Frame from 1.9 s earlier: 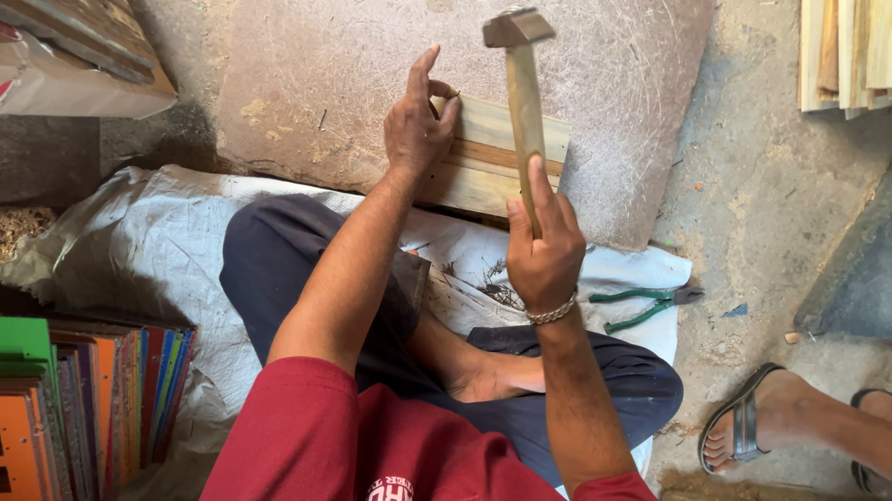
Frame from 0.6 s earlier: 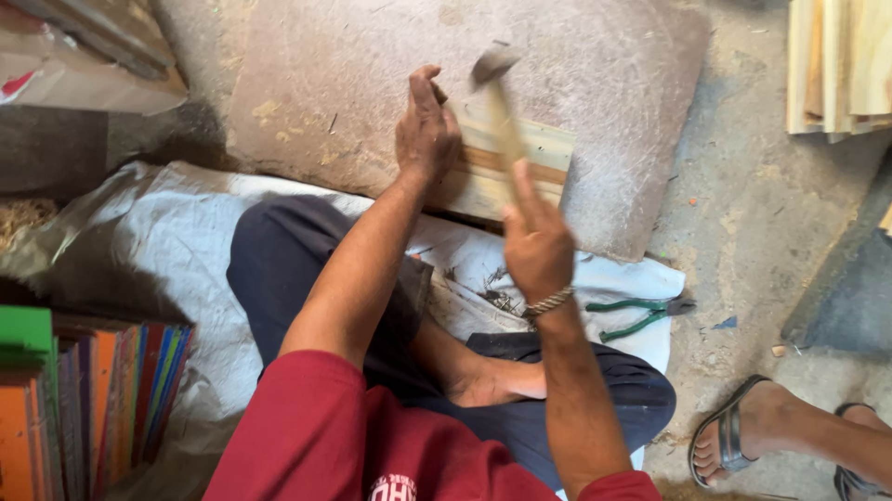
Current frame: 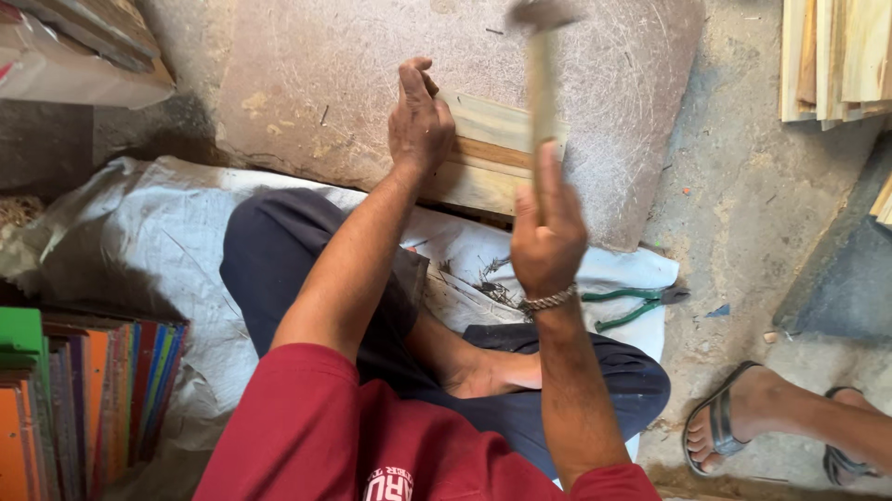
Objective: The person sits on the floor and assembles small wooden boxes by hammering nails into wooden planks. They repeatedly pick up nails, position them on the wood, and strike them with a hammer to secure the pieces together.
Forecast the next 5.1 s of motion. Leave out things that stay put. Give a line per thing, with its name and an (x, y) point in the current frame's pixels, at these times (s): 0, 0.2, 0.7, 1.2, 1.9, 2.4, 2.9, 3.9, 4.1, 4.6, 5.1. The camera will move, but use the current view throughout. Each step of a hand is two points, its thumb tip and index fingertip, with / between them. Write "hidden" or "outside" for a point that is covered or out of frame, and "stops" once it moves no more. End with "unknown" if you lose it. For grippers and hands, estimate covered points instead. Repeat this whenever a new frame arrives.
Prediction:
wooden-handled hammer: (544, 111) (567, 135) (547, 182) (492, 161) (502, 298) (503, 301) (505, 301) (510, 302) (582, 250) (533, 257) (487, 266)
wooden box with striped base: (491, 156) (488, 159) (495, 154) (501, 166) (483, 139) (483, 150) (485, 149) (532, 157) (534, 156) (539, 151) (459, 141)
left hand: (433, 98)/(426, 63) (433, 103)/(425, 67) (435, 97)/(426, 63) (432, 102)/(420, 71) (413, 68)/(417, 55) (427, 94)/(420, 85) (429, 96)/(423, 88) (475, 175)/(463, 124) (471, 174)/(463, 142) (479, 187)/(477, 150) (517, 249)/(523, 228)
right hand: (525, 197)/(554, 156) (515, 199)/(539, 163) (526, 249)/(561, 213) (482, 222)/(506, 182) (482, 328)/(509, 294) (487, 324)/(512, 290) (490, 324)/(513, 290) (482, 338)/(515, 301) (545, 343)/(586, 310) (515, 327)/(548, 292) (460, 301)/(485, 274)

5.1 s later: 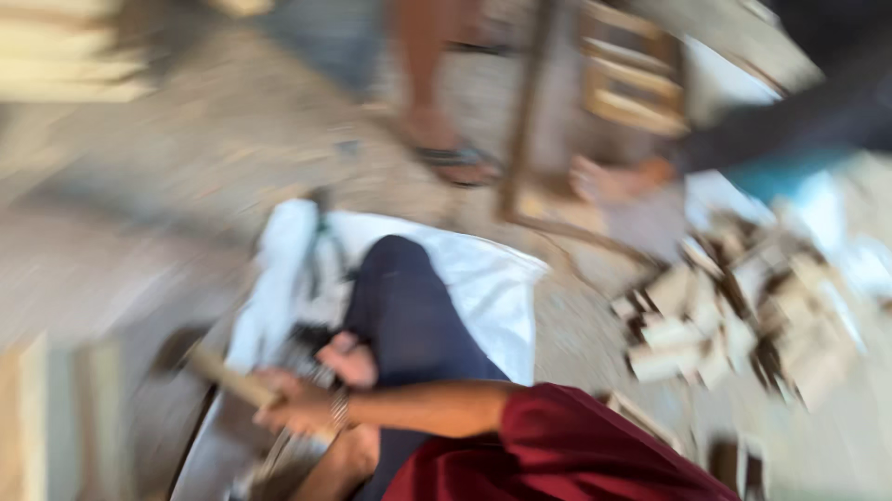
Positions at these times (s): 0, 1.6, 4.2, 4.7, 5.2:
wooden-handled hammer: (237, 383) (243, 377) (216, 345) (219, 361) (205, 373)
wooden box with striped base: (59, 424) hidden hidden hidden (36, 384)
right hand: (262, 420)/(253, 379) (307, 466)/(283, 441) (287, 368)/(270, 359) (274, 391)/(270, 373) (261, 400)/(258, 378)

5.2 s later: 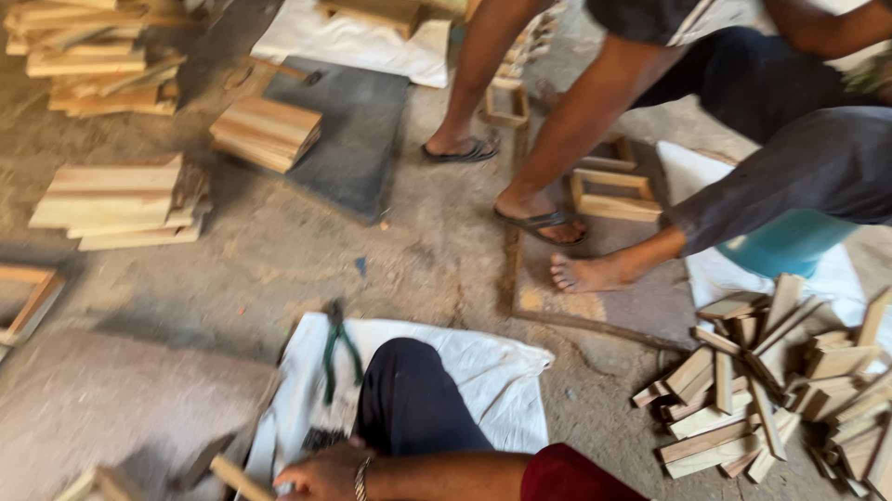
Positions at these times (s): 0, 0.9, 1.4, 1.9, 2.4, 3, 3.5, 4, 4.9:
wooden-handled hammer: (240, 479) (332, 448) (379, 432) (379, 432) (379, 432) (318, 467) outside outside (260, 461)
wooden box with striped base: (95, 487) (229, 458) (262, 449) (193, 465) hidden hidden hidden hidden hidden
open rectangular wooden frame: outside outside outside outside outside outside (37, 319) (31, 377) outside
left hand: (161, 459)/(149, 472) outside outside/(192, 497) outside outside outside (6, 350)/(3, 346) unknown
right hand: (286, 495)/(286, 475) (291, 490)/(277, 442) (330, 455)/(308, 438) (260, 449)/(249, 436) outside (250, 496)/(220, 444) (238, 487)/(228, 456) (244, 476)/(228, 451) (225, 463)/(202, 411)

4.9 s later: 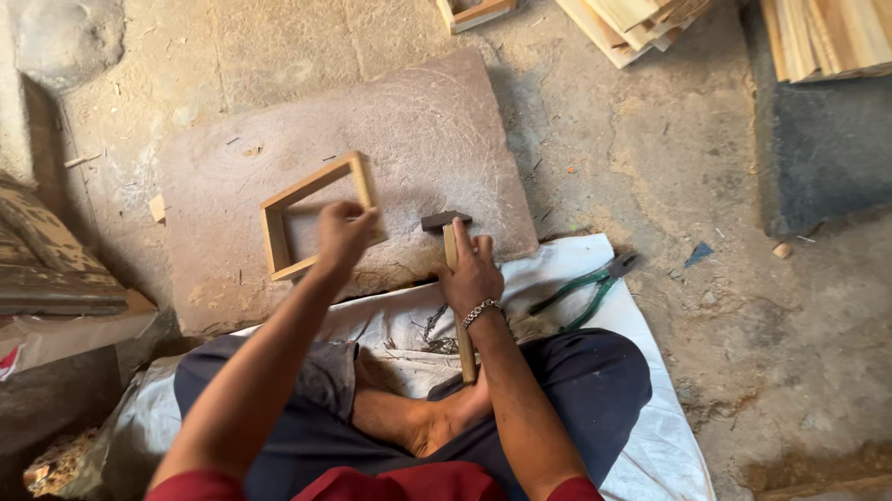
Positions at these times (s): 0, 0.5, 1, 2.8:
open rectangular wooden frame: (322, 216) (369, 180) stops
flat striped wooden panel: (644, 10) (644, 10) (651, 18) (463, 234)
left hand: (373, 214)/(370, 216) (431, 264)/(418, 263) (439, 262)/(428, 263) unknown
right hand: (441, 269)/(460, 221) (492, 217)/(504, 205) (657, 26)/(632, 45) (516, 318)/(506, 329)

